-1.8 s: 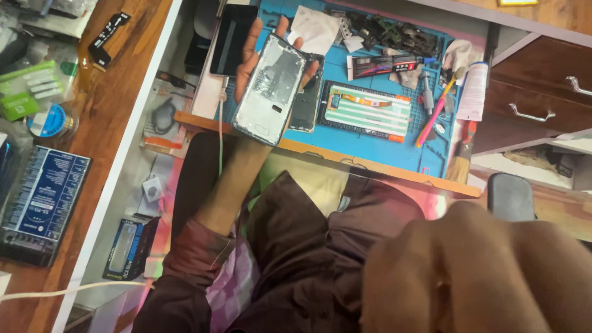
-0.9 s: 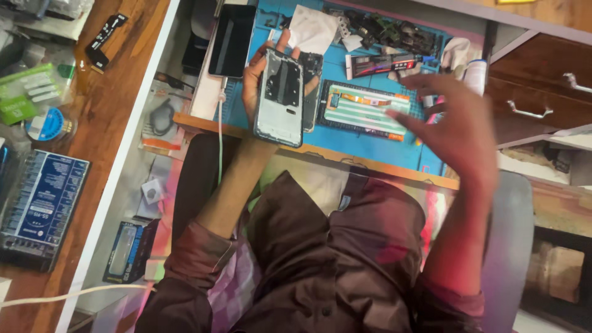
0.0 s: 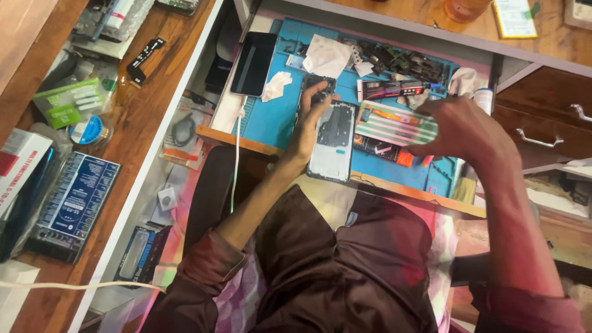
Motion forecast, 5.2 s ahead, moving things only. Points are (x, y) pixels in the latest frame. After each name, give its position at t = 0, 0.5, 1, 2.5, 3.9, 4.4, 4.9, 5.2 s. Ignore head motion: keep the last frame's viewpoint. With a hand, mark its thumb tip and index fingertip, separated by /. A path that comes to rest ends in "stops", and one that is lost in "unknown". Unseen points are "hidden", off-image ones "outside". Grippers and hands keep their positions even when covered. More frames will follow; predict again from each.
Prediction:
grey phone mid-frame: (331, 142) (347, 155) (356, 159) (362, 153) stops
green-and-white striped phone screen with orange flex cable: (396, 125) (433, 118) (430, 116) (321, 88) (348, 104) (348, 110) (342, 107) (358, 117)
left hand: (324, 101)/(327, 86) (356, 120)/(346, 99) (359, 128)/(353, 105) (304, 63)/(345, 60) (332, 78)/(370, 77) (332, 84)/(370, 84) (332, 87)/(365, 85) (352, 110)/(363, 69)
right hand: (410, 152)/(420, 113) (439, 153)/(460, 110) (441, 152)/(453, 102) (431, 209)/(455, 106) (425, 176)/(451, 108) (433, 167)/(462, 106) (453, 151)/(489, 89) (420, 127)/(436, 88)

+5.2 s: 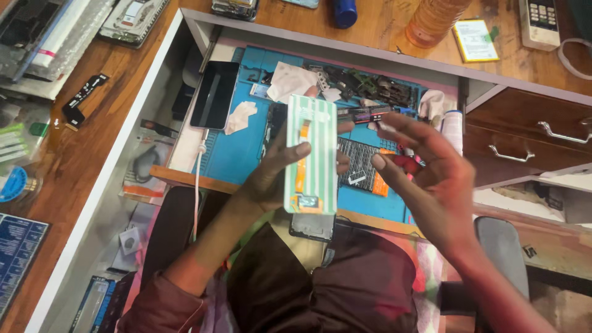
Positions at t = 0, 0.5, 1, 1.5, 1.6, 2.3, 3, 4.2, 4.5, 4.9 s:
green-and-white striped phone screen with orange flex cable: (311, 155) (331, 183) (332, 184) (328, 177) (331, 181) (328, 181) (327, 181) (326, 181) (328, 183) (330, 187)
left hand: (305, 145)/(317, 95) (307, 141)/(354, 125) (306, 142)/(352, 127) (300, 137)/(329, 114) (305, 141)/(329, 119) (310, 140)/(331, 117) (311, 143)/(331, 120) (309, 141)/(331, 121) (312, 144)/(336, 124) (316, 143)/(351, 130)
right hand: (382, 159)/(394, 115) (371, 148)/(373, 126) (371, 146)/(378, 118) (338, 191)/(339, 180) (331, 195)/(330, 183) (329, 196)/(327, 183) (328, 197)/(328, 183) (326, 192)/(326, 179) (337, 179)/(338, 169) (457, 112)/(457, 113)

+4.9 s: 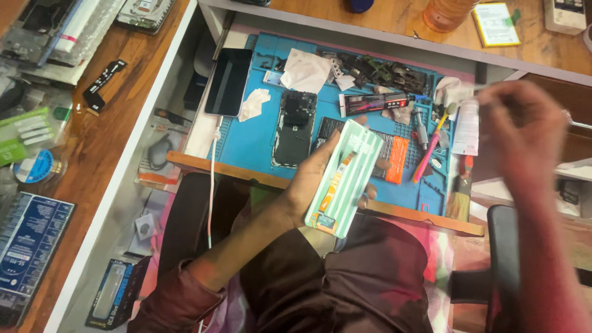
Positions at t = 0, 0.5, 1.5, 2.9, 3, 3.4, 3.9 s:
green-and-white striped phone screen with orange flex cable: (344, 179) (334, 171) stops
left hand: (332, 133)/(366, 121) (316, 125)/(348, 109) (321, 130)/(348, 118) (321, 130)/(348, 119) (319, 131)/(346, 121) (319, 132)/(344, 122) (324, 133)/(348, 120)
right hand: (477, 104)/(477, 105) (529, 122)/(535, 123) (318, 225)/(312, 211) (315, 217)/(314, 206) (316, 218)/(314, 206) (316, 223)/(315, 213) (323, 224)/(320, 213)

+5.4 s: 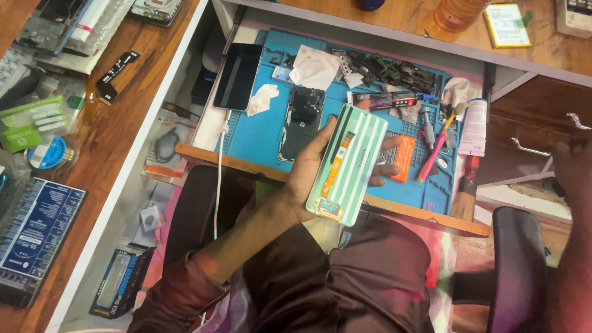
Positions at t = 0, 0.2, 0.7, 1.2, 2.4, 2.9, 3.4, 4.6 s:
green-and-white striped phone screen with orange flex cable: (347, 165) (345, 164) (338, 160) (336, 158) (332, 157) (337, 159) (332, 159) (328, 148)
left hand: (329, 116)/(369, 100) (324, 116)/(364, 98) (315, 118)/(350, 101) (316, 119)/(347, 99) (309, 121)/(334, 99) (315, 122)/(343, 100) (309, 123)/(328, 97) (304, 110)/(334, 84)
right hand: (554, 134)/(555, 139) (550, 120)/(554, 120) (352, 196)/(351, 185) (337, 200)/(337, 189) (333, 201)/(335, 191) (339, 201)/(341, 189) (336, 202)/(338, 192) (495, 137)/(503, 133)

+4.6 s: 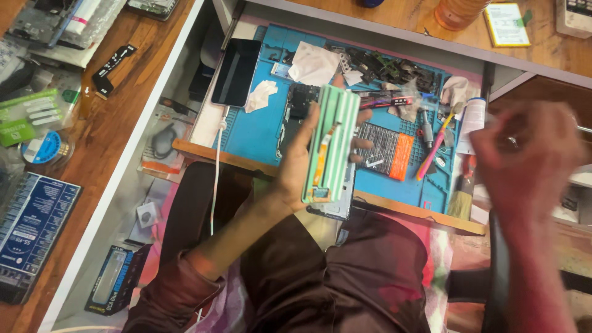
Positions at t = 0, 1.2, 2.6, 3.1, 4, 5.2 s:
green-and-white striped phone screen with orange flex cable: (331, 144) (325, 146) (326, 152) (324, 152) (322, 151) (325, 156)
left hand: (309, 105)/(338, 80) (298, 107)/(327, 80) (298, 117)/(321, 90) (297, 116)/(320, 88) (296, 114)/(318, 84) (294, 121)/(319, 88)
right hand: (500, 136)/(508, 132) (413, 155)/(419, 146) (337, 193)/(338, 183) (339, 193)/(337, 182) (336, 195)/(337, 184) (341, 200)/(340, 190)

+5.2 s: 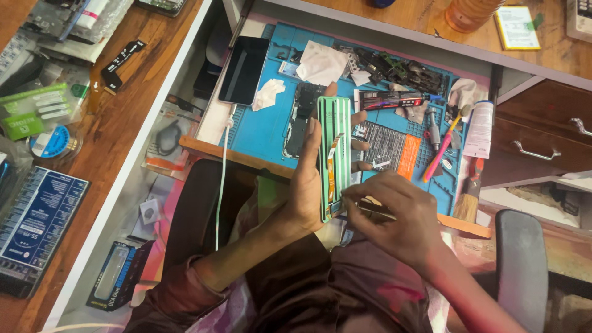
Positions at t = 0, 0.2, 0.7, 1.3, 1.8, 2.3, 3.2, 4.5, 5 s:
green-and-white striped phone screen with orange flex cable: (336, 157) (337, 159) (339, 160) (337, 162) (341, 162) (334, 158) (352, 170) (332, 156) (327, 156)
left hand: (307, 121)/(331, 89) (310, 124)/(332, 90) (312, 124)/(337, 91) (316, 128)/(331, 93) (317, 127)/(337, 94) (308, 123)/(328, 93) (329, 128)/(364, 105) (302, 119)/(326, 90) (295, 121)/(318, 90)
right hand: (350, 201)/(350, 191) (348, 202)/(349, 193) (347, 204)/(350, 189) (345, 206)/(348, 198) (354, 202)/(356, 190) (348, 201)/(350, 187) (480, 150)/(486, 149) (359, 209)/(356, 197) (356, 205)/(355, 195)

